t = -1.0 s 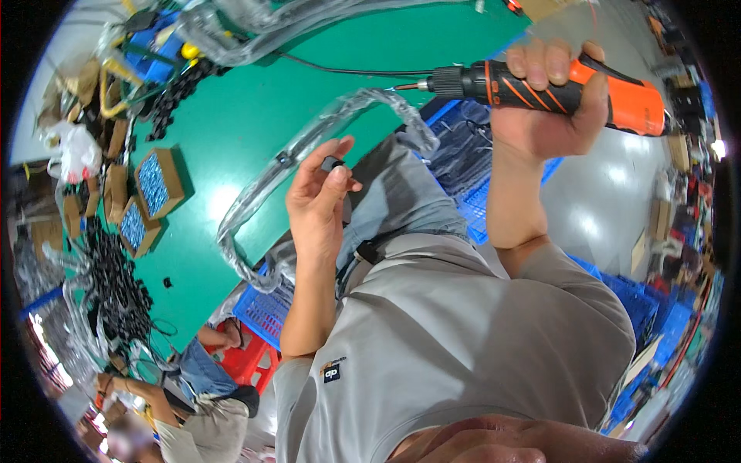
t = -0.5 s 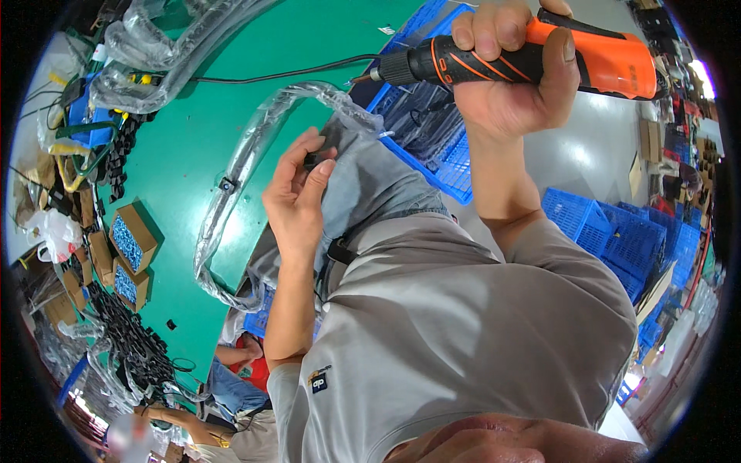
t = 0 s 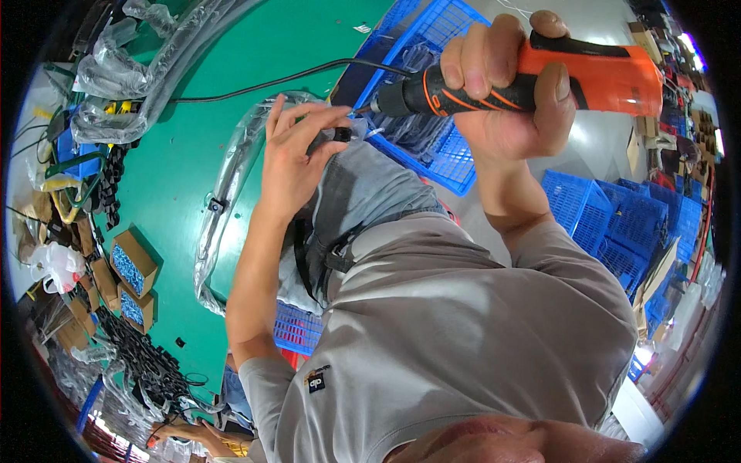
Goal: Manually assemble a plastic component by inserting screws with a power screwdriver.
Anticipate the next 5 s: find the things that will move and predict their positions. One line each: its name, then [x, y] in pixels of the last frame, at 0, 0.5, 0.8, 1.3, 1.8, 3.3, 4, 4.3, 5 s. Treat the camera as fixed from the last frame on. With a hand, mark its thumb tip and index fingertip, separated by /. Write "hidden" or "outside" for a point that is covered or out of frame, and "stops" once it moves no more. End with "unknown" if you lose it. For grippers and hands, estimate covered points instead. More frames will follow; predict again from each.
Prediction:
orange and black power screwdriver: [521, 83] [482, 104] [471, 106] [443, 128] [419, 164] [333, 115] [241, 238] [193, 283] [187, 286]
small blue screw: hidden hidden hidden hidden hidden hidden hidden [235, 239] [206, 283]
left hand: [340, 141]/[339, 106] [348, 134]/[356, 97] [349, 134]/[359, 99] [349, 138]/[360, 102] [347, 143]/[353, 119] [144, 257]/[137, 258] [144, 269]/[136, 268] [239, 236]/[212, 233] [248, 237]/[210, 220]
right hand: [576, 84]/[552, 15] [440, 136]/[448, 58] [432, 139]/[427, 78] [379, 159]/[377, 104] [362, 188]/[356, 151] [438, 99]/outside [319, 283]/[167, 125] [294, 386]/[67, 228] [259, 324]/[103, 275]

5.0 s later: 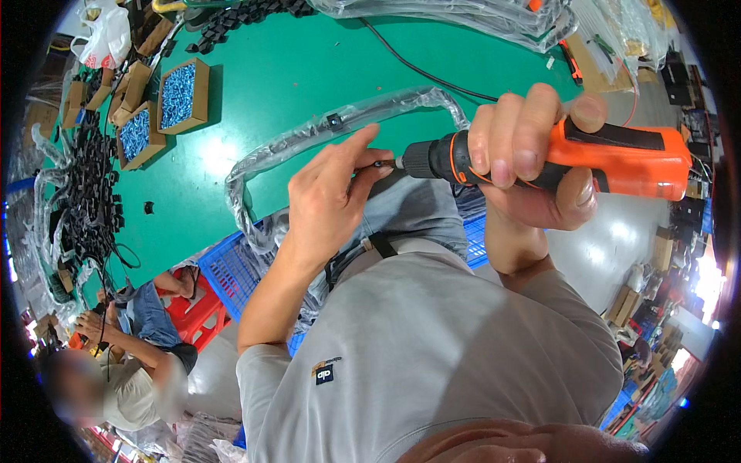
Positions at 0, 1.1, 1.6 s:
orange and black power screwdriver: [550, 157] [544, 104] [499, 129]
small blue screw: [377, 164] [406, 125] [351, 180]
left hand: [373, 168]/[375, 127] [301, 18]/[292, 7] [175, 132]/[192, 112]
right hand: [595, 204]/[594, 115] [580, 111]/[564, 63] [577, 138]/[542, 58]

